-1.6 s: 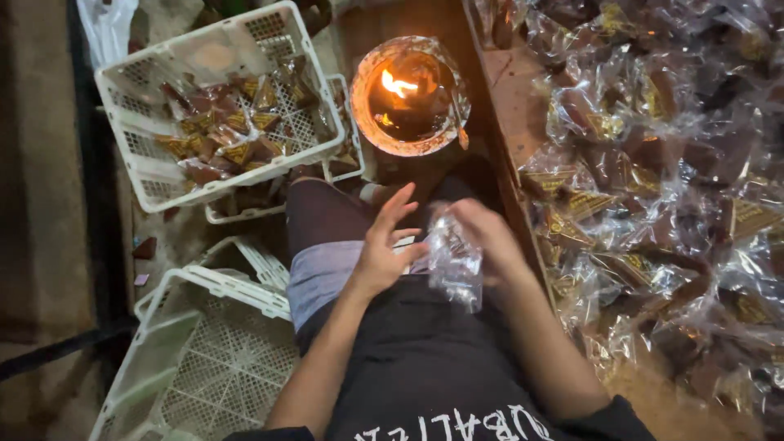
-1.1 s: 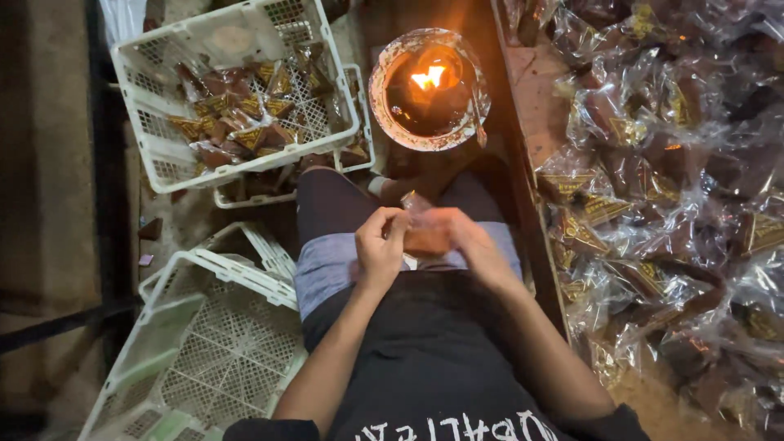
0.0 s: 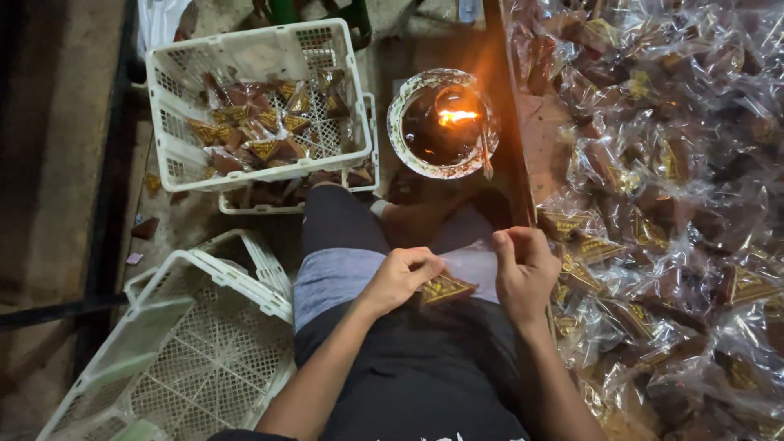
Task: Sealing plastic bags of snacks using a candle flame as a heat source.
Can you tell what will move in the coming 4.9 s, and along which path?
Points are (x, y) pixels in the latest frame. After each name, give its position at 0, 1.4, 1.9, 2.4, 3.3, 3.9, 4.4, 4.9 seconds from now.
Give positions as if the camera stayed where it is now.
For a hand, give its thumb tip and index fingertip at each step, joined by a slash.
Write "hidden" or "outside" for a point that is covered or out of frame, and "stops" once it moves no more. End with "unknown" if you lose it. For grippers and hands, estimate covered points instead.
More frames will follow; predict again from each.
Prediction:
triangular brown snack in clear bag: (451, 279) (435, 237) (432, 236) (442, 245) (445, 263) (438, 169) (437, 161) (396, 204)
left hand: (446, 261)/(447, 271) (432, 236)/(425, 235) (424, 222)/(418, 223) (446, 245)/(458, 230) (467, 264)/(456, 268) (452, 168)/(444, 176) (451, 153)/(443, 164) (407, 213)/(407, 204)
right hand: (500, 230)/(502, 233) (453, 252)/(468, 227) (463, 242)/(471, 254) (462, 243)/(473, 253) (440, 290)/(441, 226) (501, 238)/(510, 209) (489, 244)/(497, 223) (621, 283)/(679, 237)

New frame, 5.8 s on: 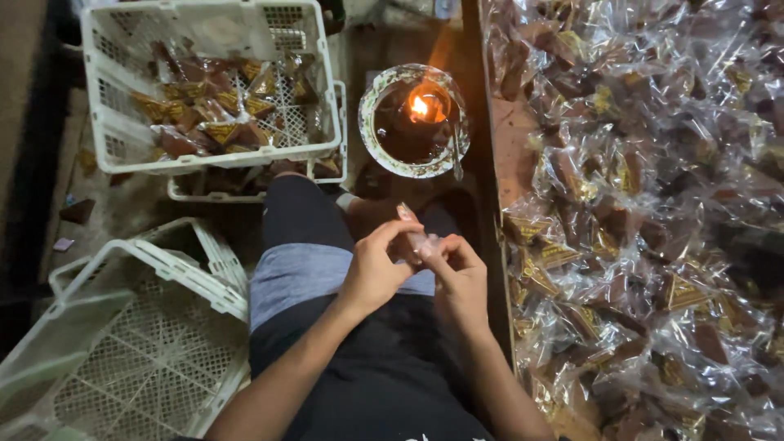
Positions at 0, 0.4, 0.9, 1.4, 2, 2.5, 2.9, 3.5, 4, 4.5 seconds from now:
triangular brown snack in clear bag: (416, 246) (422, 244) (238, 106) hidden hidden hidden hidden hidden hidden hidden
triangular brown snack in clear bag: (566, 174) (566, 174) (566, 174) (558, 170) (594, 213) (434, 252) (416, 238) (415, 229) (424, 222) (417, 215)
left hand: (428, 260)/(424, 228) (437, 277)/(433, 229) (315, 163)/(233, 118) (380, 227)/(373, 201) (400, 240)/(399, 217) (414, 239)/(412, 231) (423, 250)/(410, 217) (415, 224)/(412, 192) (411, 213)/(415, 204) (442, 223)/(426, 202)
right hand: (424, 250)/(433, 258) (421, 254)/(437, 244) (549, 211)/(581, 205) (532, 193)/(567, 162) (577, 195)/(585, 194) (425, 269)/(444, 221) (434, 250)/(437, 239) (432, 247)/(449, 221) (428, 245)/(449, 210) (431, 241)/(443, 211)

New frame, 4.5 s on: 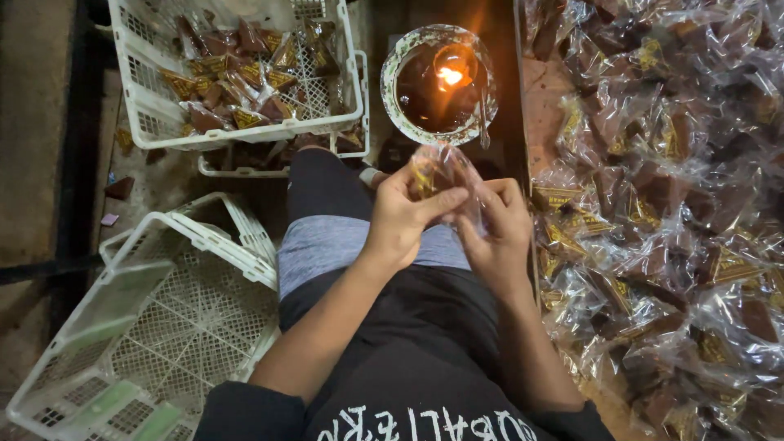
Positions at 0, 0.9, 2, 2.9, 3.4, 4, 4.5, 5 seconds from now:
triangular brown snack in clear bag: (441, 180) (455, 188) (462, 254) (460, 191) (444, 193) (435, 189) (455, 177) (445, 117)
left hand: (467, 190)/(450, 169) (464, 189)/(454, 176) (455, 220)/(466, 223) (428, 200)/(433, 192) (421, 179)/(416, 181) (444, 200)/(451, 181) (467, 213)/(459, 191) (454, 125)/(445, 131)
right hand: (455, 209)/(468, 178) (486, 187)/(485, 190) (469, 223)/(489, 188) (489, 201)/(478, 197) (481, 186)/(489, 194) (466, 196)/(481, 185) (448, 250)/(450, 179) (500, 184)/(506, 147)

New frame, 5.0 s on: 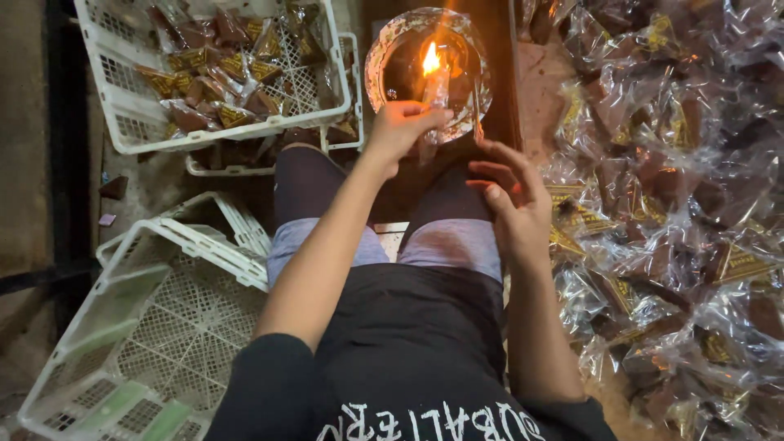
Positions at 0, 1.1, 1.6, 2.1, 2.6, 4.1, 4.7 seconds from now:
triangular brown snack in clear bag: (434, 108) (434, 151) (433, 183) (280, 97) (280, 97) hidden hidden
triangular brown snack in clear bag: (575, 118) (575, 118) (575, 118) (575, 118) (554, 129) (425, 200) (423, 198)
left hand: (443, 117)/(434, 122) (451, 173)/(439, 160) (445, 207)/(438, 158) (297, 132)/(228, 126) (344, 167)/(330, 149) (458, 216)/(454, 193) (461, 242)/(460, 174)
right hand: (488, 187)/(495, 145) (460, 171)/(465, 161) (447, 193)/(460, 200) (494, 168)/(518, 148) (536, 151)/(559, 140) (447, 212)/(456, 178) (468, 219)/(456, 206)

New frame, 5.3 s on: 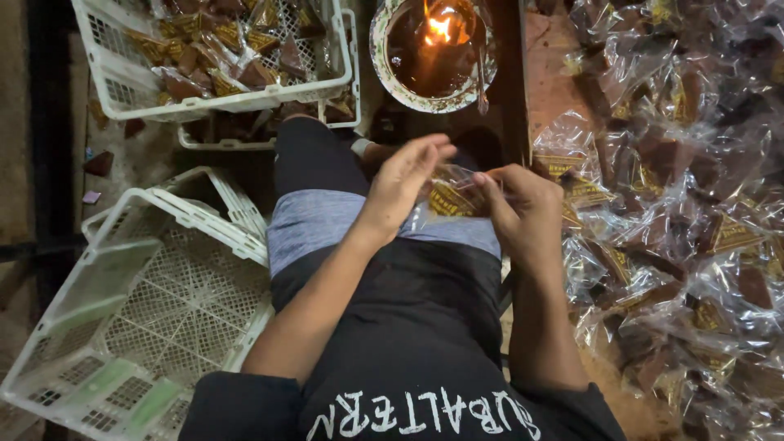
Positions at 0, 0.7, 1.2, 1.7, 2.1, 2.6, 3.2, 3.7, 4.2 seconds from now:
triangular brown snack in clear bag: (448, 198) (465, 219) (470, 202) (459, 172) (444, 155) (445, 156) (445, 172) (428, 81) (427, 86)
left hand: (436, 150)/(448, 135) (458, 198)/(466, 193) (456, 190)/(457, 185) (439, 163)/(443, 162) (425, 150)/(427, 152) (442, 181)/(459, 147) (465, 177)/(461, 173) (445, 68)/(438, 80) (442, 79)/(431, 98)
right hand: (474, 179)/(478, 182) (533, 159)/(512, 165) (557, 136)/(532, 150) (484, 161)/(501, 138) (454, 176)/(471, 141) (466, 169)/(480, 182) (444, 197)/(453, 127) (497, 167)/(516, 127) (485, 161)/(492, 137)

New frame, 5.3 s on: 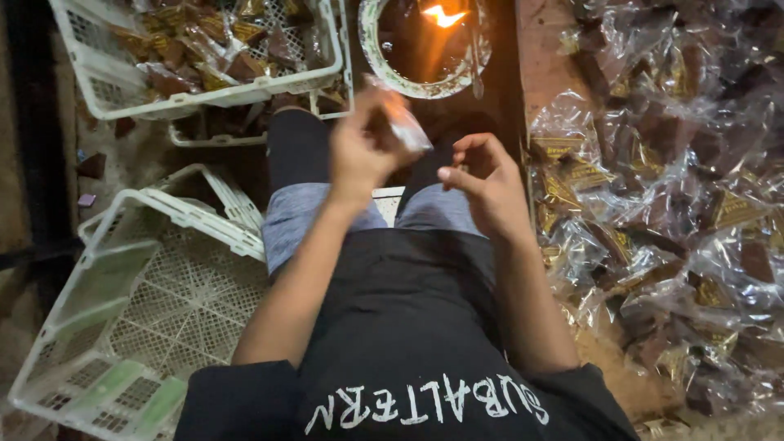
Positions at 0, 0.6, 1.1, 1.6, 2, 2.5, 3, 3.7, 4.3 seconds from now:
triangular brown snack in clear bag: (397, 119) (202, 54) hidden hidden hidden hidden hidden hidden hidden
triangular brown snack in clear bag: (559, 145) (549, 138) (575, 116) (492, 176) (480, 201) (467, 175) (477, 156) (453, 135) (418, 60)
left hand: (421, 142)/(395, 100) (383, 125)/(359, 94) (445, 159)/(436, 127) (482, 187)/(480, 154) (467, 174)/(470, 187) (445, 166)/(448, 159) (451, 158)/(445, 153) (456, 173)/(478, 140) (421, 63)/(416, 82)
right hand: (436, 173)/(455, 147) (546, 131)/(567, 124) (591, 121)/(589, 126) (484, 206)/(532, 125) (480, 192)/(499, 157) (480, 235)/(486, 164) (525, 134)/(551, 127) (472, 155)/(489, 169) (526, 141)/(533, 149)

